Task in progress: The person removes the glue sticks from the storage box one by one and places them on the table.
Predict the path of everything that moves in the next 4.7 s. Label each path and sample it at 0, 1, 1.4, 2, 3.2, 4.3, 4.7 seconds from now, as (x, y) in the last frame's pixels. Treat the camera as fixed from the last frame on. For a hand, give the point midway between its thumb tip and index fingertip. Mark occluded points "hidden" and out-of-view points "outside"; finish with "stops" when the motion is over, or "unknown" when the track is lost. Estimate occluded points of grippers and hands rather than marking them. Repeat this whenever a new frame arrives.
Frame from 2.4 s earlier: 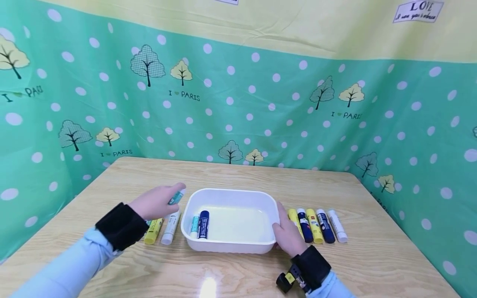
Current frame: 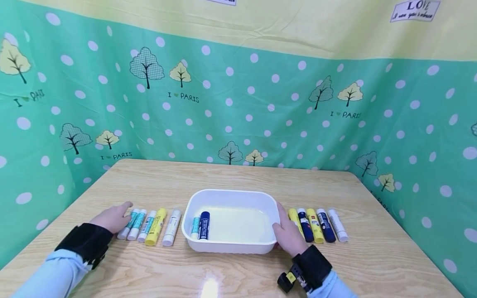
navy blue glue stick: (204, 225) (204, 225) (204, 225) (204, 225) (226, 232) (231, 222) (232, 206)
left hand: (124, 213) (186, 193) (221, 186) (215, 215) (226, 227) (225, 227) (229, 213)

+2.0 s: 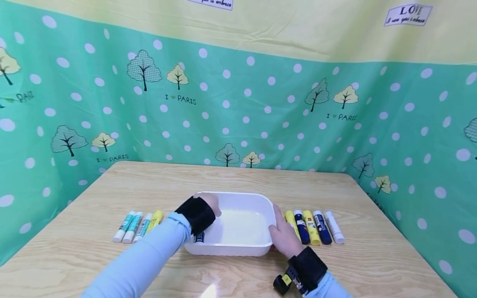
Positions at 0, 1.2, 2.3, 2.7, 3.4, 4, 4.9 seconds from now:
navy blue glue stick: (199, 236) (222, 234) (227, 224) (228, 208) (172, 181) (119, 205) (118, 216)
left hand: (211, 217) (223, 229) (221, 229) (225, 216) (173, 182) (120, 204) unknown

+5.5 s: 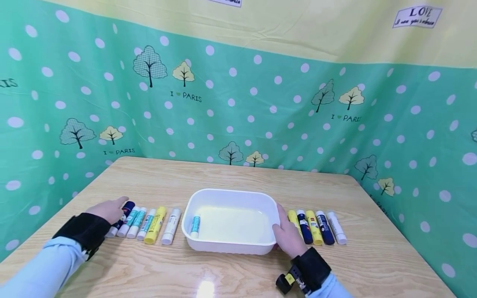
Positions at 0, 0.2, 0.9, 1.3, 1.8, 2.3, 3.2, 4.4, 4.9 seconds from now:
navy blue glue stick: (122, 216) (122, 216) (119, 217) (117, 214) (119, 206) (117, 209) (112, 217) stops
left hand: (117, 207) (115, 207) (116, 204) (116, 203) (116, 203) (135, 188) (202, 214) (207, 221) (218, 218)

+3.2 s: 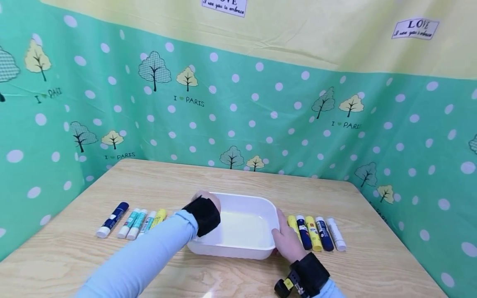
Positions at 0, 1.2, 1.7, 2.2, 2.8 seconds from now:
left hand: (204, 217) (208, 225) (219, 222) (223, 218) unknown

